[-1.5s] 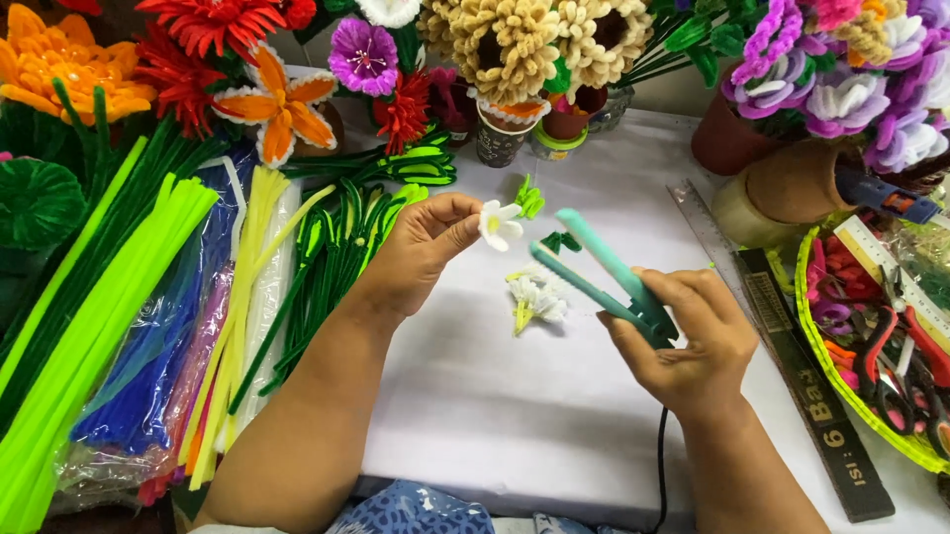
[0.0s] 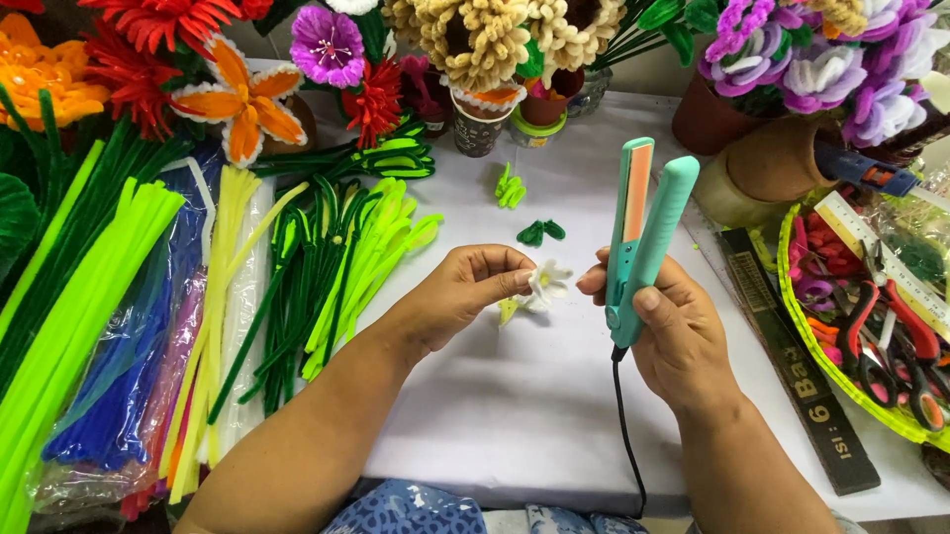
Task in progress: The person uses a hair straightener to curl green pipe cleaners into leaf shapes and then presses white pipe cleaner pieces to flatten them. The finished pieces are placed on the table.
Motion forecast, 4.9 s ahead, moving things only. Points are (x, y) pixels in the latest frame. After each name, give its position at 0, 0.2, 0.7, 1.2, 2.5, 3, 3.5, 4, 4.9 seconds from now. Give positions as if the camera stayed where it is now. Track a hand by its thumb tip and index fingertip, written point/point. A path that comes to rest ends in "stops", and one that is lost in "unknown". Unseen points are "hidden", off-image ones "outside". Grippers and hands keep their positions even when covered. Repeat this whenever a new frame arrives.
mint green hair straightener: (640, 245) (627, 243) (633, 262) (628, 257) (625, 249) (622, 250) (630, 255) (647, 262) (689, 214)
small white pipe cleaner flower: (546, 283) (546, 286) (546, 284) (538, 281) (539, 278) (557, 291) (565, 299) (545, 285) (625, 239)
left hand: (534, 276)/(539, 280) (533, 278)/(538, 281) (534, 279)/(539, 282) (527, 270)/(532, 274) (524, 267)/(530, 269) (541, 285)/(546, 285) (554, 294)/(558, 296) (537, 277)/(539, 270) (597, 242)/(604, 232)
right hand: (637, 294)/(603, 256) (628, 283)/(598, 253) (626, 313)/(593, 262) (631, 303)/(590, 263) (628, 285)/(595, 255) (604, 293)/(599, 256) (580, 301)/(594, 262) (603, 266)/(603, 261) (688, 222)/(662, 213)

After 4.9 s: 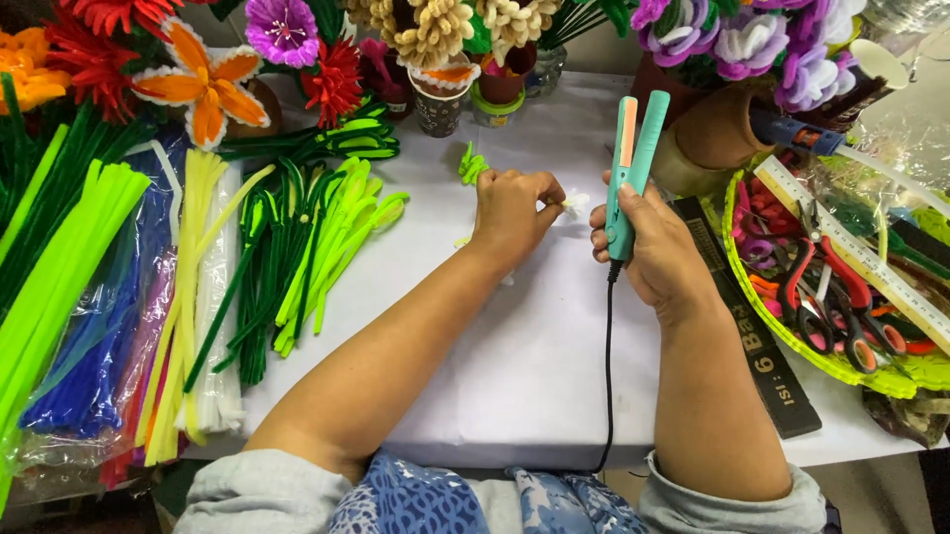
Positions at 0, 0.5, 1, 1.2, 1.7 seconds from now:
mint green hair straightener: (629, 178) (611, 173) (593, 183) (587, 185) (559, 196)
small white pipe cleaner flower: hidden hidden (473, 250) (464, 250) (459, 148)
left hand: (553, 213)/(557, 202) (462, 247)/(458, 240) (464, 277)/(460, 272) (454, 260)/(448, 258) (465, 173)/(459, 140)
right hand: (626, 184)/(607, 179) (613, 187)/(595, 184) (595, 192)/(580, 198) (590, 193)/(572, 199) (564, 209)/(547, 207)

